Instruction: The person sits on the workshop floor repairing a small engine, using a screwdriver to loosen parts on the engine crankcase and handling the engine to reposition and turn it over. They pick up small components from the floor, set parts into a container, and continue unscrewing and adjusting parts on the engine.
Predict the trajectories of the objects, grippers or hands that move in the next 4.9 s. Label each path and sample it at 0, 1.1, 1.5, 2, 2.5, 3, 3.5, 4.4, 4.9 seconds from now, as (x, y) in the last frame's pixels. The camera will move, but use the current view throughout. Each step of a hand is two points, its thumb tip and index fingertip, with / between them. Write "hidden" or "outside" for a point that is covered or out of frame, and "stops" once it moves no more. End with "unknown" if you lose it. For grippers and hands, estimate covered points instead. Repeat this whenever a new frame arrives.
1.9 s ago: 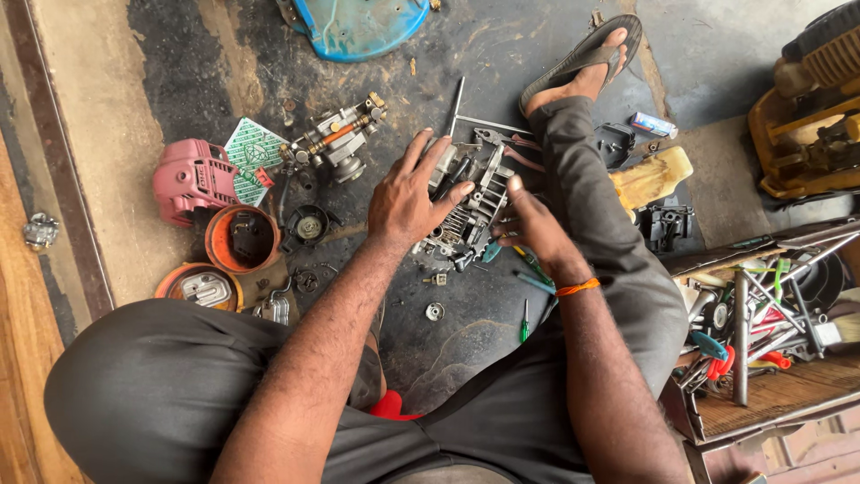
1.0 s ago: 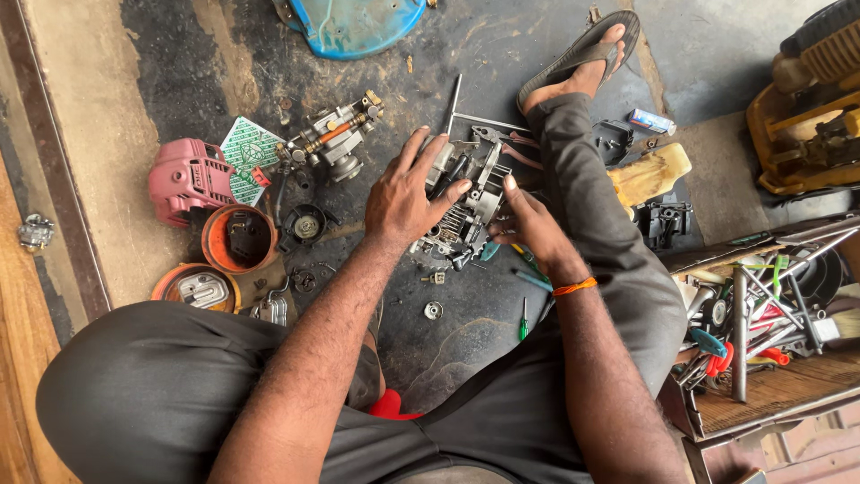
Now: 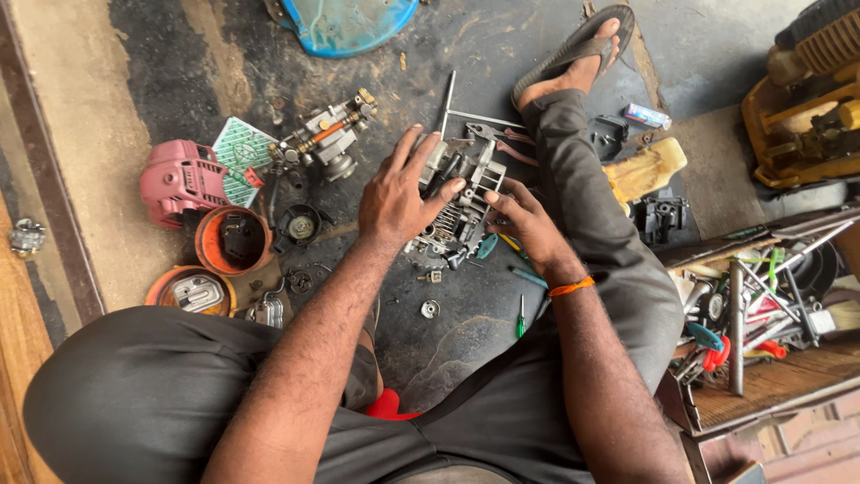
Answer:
small grey metal engine block: (457, 200) (449, 182) (448, 188) (450, 189) (449, 205) (453, 206) (449, 204) (455, 198) (445, 198)
left hand: (461, 185)/(431, 135) (439, 185)/(425, 138) (441, 184)/(426, 143) (439, 190)/(425, 144) (436, 184)/(428, 137) (445, 190)/(427, 143) (449, 186)/(430, 138) (450, 182)/(432, 133) (262, 223)/(327, 217)
right hand: (492, 196)/(490, 185) (497, 183)/(483, 190) (492, 203)/(491, 205) (478, 220)/(501, 182) (500, 175)/(477, 237) (487, 194)/(481, 191) (504, 169)/(474, 218) (502, 172)/(492, 227) (497, 186)/(498, 161)

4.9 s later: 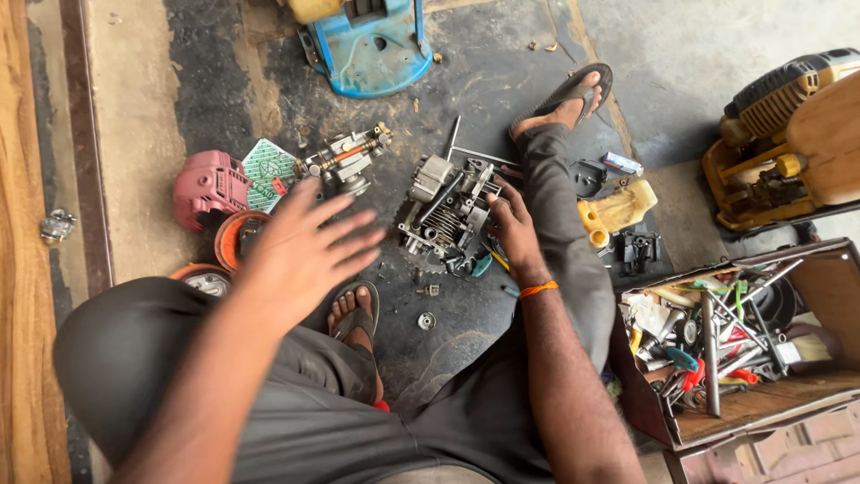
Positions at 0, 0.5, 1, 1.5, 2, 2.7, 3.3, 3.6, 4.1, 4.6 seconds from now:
small grey metal engine block: (447, 208) (449, 209) (449, 208) (451, 207) (460, 214) (461, 206) (463, 207) (461, 208) (462, 212) (483, 194)
left hand: (303, 188)/(350, 202) (28, 269)/(137, 254) (308, 311)/(341, 312) (283, 182)/(300, 167) (444, 229)/(459, 161) (423, 229)/(459, 165) (421, 235)/(458, 166) (418, 233)/(456, 164) (417, 229)/(457, 166) (451, 193)/(468, 151)
right hand: (494, 198)/(495, 181) (490, 193)/(493, 186) (505, 195)/(497, 182) (498, 199)/(496, 188) (501, 200)/(486, 205) (481, 215)/(491, 192) (491, 202)/(487, 207) (488, 201)/(488, 197) (490, 199)/(489, 209) (512, 175)/(493, 189)

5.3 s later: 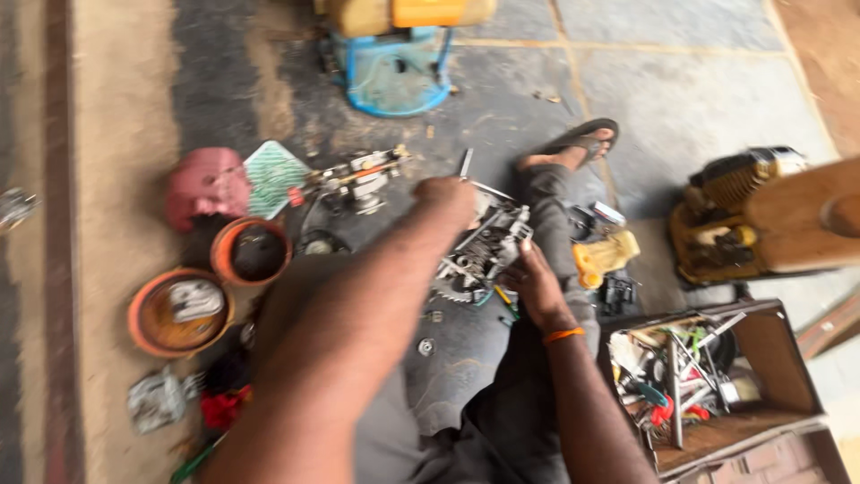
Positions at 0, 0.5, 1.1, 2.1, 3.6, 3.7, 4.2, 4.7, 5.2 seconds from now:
small grey metal engine block: (481, 246) (484, 250) (466, 247) (472, 261) (521, 255) (509, 256) (499, 257) (491, 256) (490, 254)
long T-handle socket wrench: hidden hidden hidden hidden (702, 333) (749, 340) (689, 248) (620, 226) (561, 241)
left hand: (473, 220)/(468, 175) (485, 222)/(443, 183) (455, 194)/(426, 198) (463, 197)/(441, 220) (550, 269)/(494, 196) (540, 268)/(475, 193) (527, 282)/(476, 217) (524, 281)/(475, 220) (524, 276)/(474, 218)
right hand: (529, 247)/(517, 236) (549, 245)/(518, 240) (611, 258)/(516, 241) (588, 260)/(514, 252) (666, 410)/(643, 415) (698, 378)/(667, 384) outside/(782, 262) (810, 187)/(684, 242) (619, 200)/(560, 222)

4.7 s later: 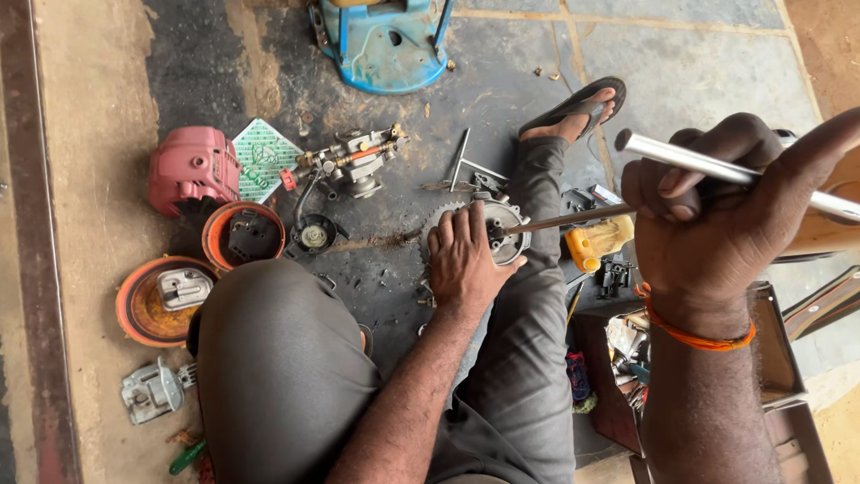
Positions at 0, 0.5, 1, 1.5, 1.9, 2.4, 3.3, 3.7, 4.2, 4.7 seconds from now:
small grey metal engine block: (489, 238) (488, 236) (489, 232) (490, 236) (492, 234) (492, 238) (497, 251) (497, 251) (497, 251) (471, 259)
long T-handle socket wrench: (632, 208) (574, 224) (609, 207) (597, 219) (594, 207) (662, 216) (584, 347) hidden hidden hidden
left hand: (523, 264)/(474, 200) (522, 259)/(472, 199) (528, 255)/(476, 193) (526, 260)/(478, 198) (525, 257)/(481, 192) (525, 266)/(479, 193) (392, 293)/(323, 223) (349, 363)/(244, 302) (441, 260)/(409, 211) (479, 195)/(441, 163)
right hand: (841, 168)/(698, 226) (643, 180)/(572, 204) (593, 196)/(659, 149) (609, 140)/(645, 188) (656, 123)/(668, 169) (818, 193)/(712, 178) (578, 297)/(604, 290) (574, 298)/(573, 291) (569, 312)/(598, 274) (493, 271)/(461, 205)

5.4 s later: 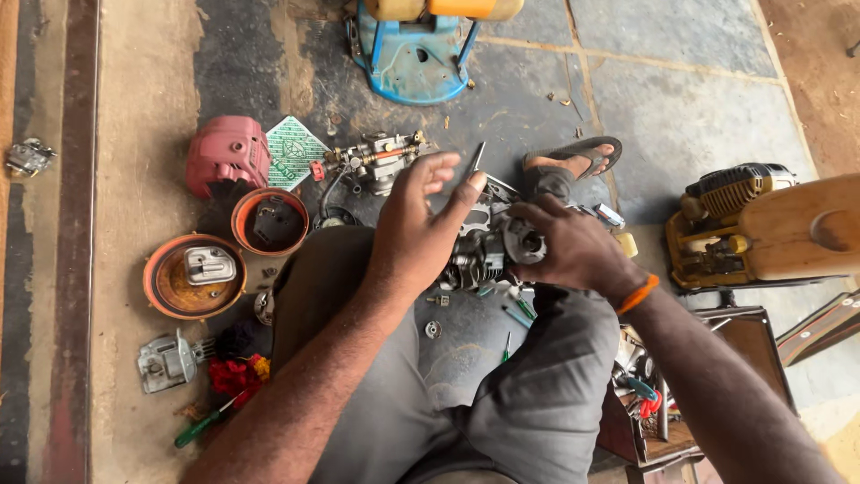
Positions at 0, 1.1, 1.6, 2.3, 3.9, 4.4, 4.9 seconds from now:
small grey metal engine block: (492, 249) (497, 240) (500, 238) (512, 245) (500, 213) stops
grey slotted metal engine shroud: (171, 362) (171, 362) (171, 362) (171, 362) (171, 362) (187, 334) (122, 343)
left hand: (479, 186)/(455, 161) (517, 202)/(485, 171) (525, 187)/(492, 163) (535, 188)/(506, 173) (168, 362)/(146, 378) (177, 347)/(161, 362) (109, 370)/(100, 363)
right hand: (518, 276)/(512, 208) (534, 237)/(514, 226) (540, 226)/(525, 225) (526, 264)/(522, 215) unknown

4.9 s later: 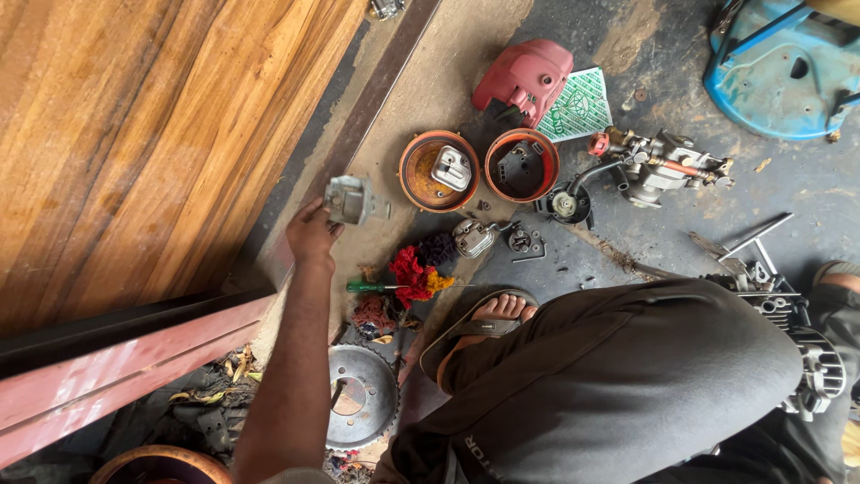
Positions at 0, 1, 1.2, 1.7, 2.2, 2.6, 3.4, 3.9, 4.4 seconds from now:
grey slotted metal engine shroud: (351, 200) outside (837, 317) (794, 324) (799, 332) (797, 328) (794, 327) (799, 328) (781, 325)
left hand: (329, 209)/(326, 199) outside (789, 277)/(802, 269) (706, 295)/(719, 286) (721, 291)/(753, 283) (729, 288)/(735, 287) (722, 290)/(719, 284) (731, 288)/(720, 278) (737, 287)/(733, 276)

